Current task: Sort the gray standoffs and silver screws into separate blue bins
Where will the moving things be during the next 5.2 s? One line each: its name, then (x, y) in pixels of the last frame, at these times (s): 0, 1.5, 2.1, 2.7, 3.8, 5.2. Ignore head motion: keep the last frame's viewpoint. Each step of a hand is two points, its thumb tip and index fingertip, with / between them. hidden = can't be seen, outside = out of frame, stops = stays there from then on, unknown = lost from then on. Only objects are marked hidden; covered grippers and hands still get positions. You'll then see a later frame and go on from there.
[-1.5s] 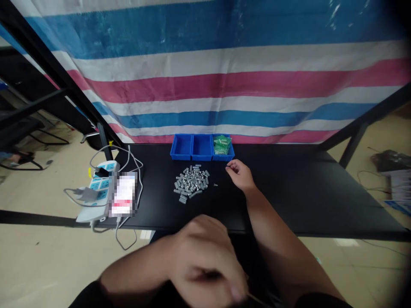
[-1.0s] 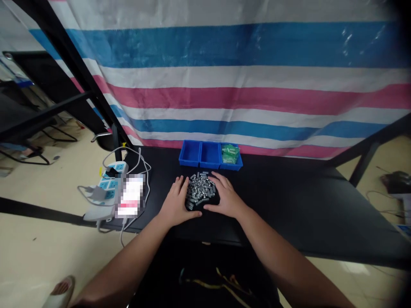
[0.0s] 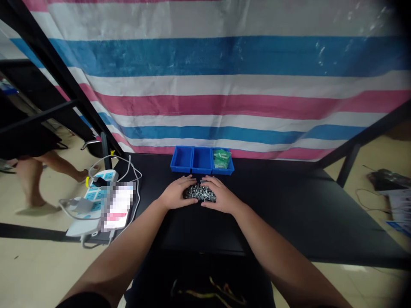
pile of gray standoffs and silver screws: (200, 193) (186, 193) (186, 193) hidden hidden hidden
blue plastic bin: (222, 162) (223, 197) (211, 189) (200, 180) (229, 160) (222, 161)
bunch of green plastic packets: (222, 158) (222, 196) (211, 188) (194, 198) (198, 195) (201, 198)
small green plastic packet: hidden (240, 187) (240, 187) (240, 187) (240, 187) (241, 197)
left hand: (197, 203)/(198, 182) (231, 231)/(230, 201) (216, 216)/(217, 192) (192, 205)/(195, 191) (206, 229)/(207, 204) (190, 178)/(191, 170)
right hand: (203, 204)/(201, 186) (236, 216)/(240, 208) (227, 195)/(228, 182) (204, 197)/(205, 174) (232, 163)/(236, 162) (238, 200)/(236, 190)

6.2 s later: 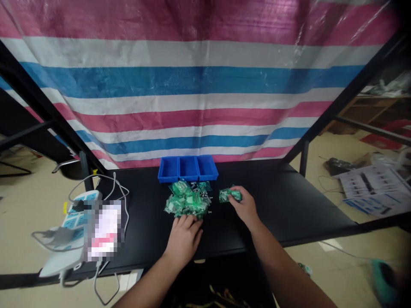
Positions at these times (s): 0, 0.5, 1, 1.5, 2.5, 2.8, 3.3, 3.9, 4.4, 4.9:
small green plastic packet: (230, 195) (218, 186) (208, 190) (202, 175) (205, 165) stops
small green plastic packet: hidden hidden hidden (199, 187) (199, 186) (205, 172) (207, 177) (202, 188) stops
right hand: (229, 195)/(230, 190) (213, 184)/(212, 180) (204, 191)/(204, 186) (206, 177)/(204, 175) (204, 182)/(205, 185) (213, 173)/(213, 176) (214, 174)/(214, 175) (206, 188)/(211, 185) (206, 190)/(208, 186) (210, 187)/(208, 187)

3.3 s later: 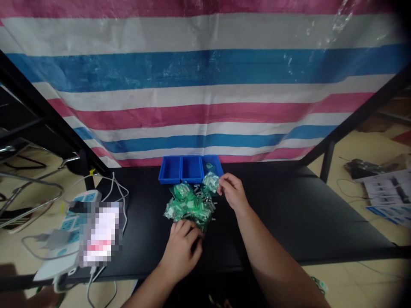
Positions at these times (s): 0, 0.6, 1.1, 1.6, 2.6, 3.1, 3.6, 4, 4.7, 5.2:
small green plastic packet: (211, 181) (206, 192) (204, 193) (204, 193) hidden hidden hidden hidden hidden hidden
small green plastic packet: hidden hidden hidden (214, 190) (207, 190) (210, 167) (210, 167) (210, 167) hidden hidden
small green plastic packet: hidden hidden hidden hidden (182, 193) (182, 193) (183, 193) (185, 188) (210, 170) (210, 170)
right hand: (219, 178)/(220, 180) (210, 192)/(216, 188) (210, 194)/(213, 190) (214, 191)/(212, 191) (216, 189)/(211, 187) (219, 178)/(224, 170) (183, 197)/(182, 189) (192, 186)/(190, 184) (194, 191)/(194, 187) (193, 186)/(191, 186)

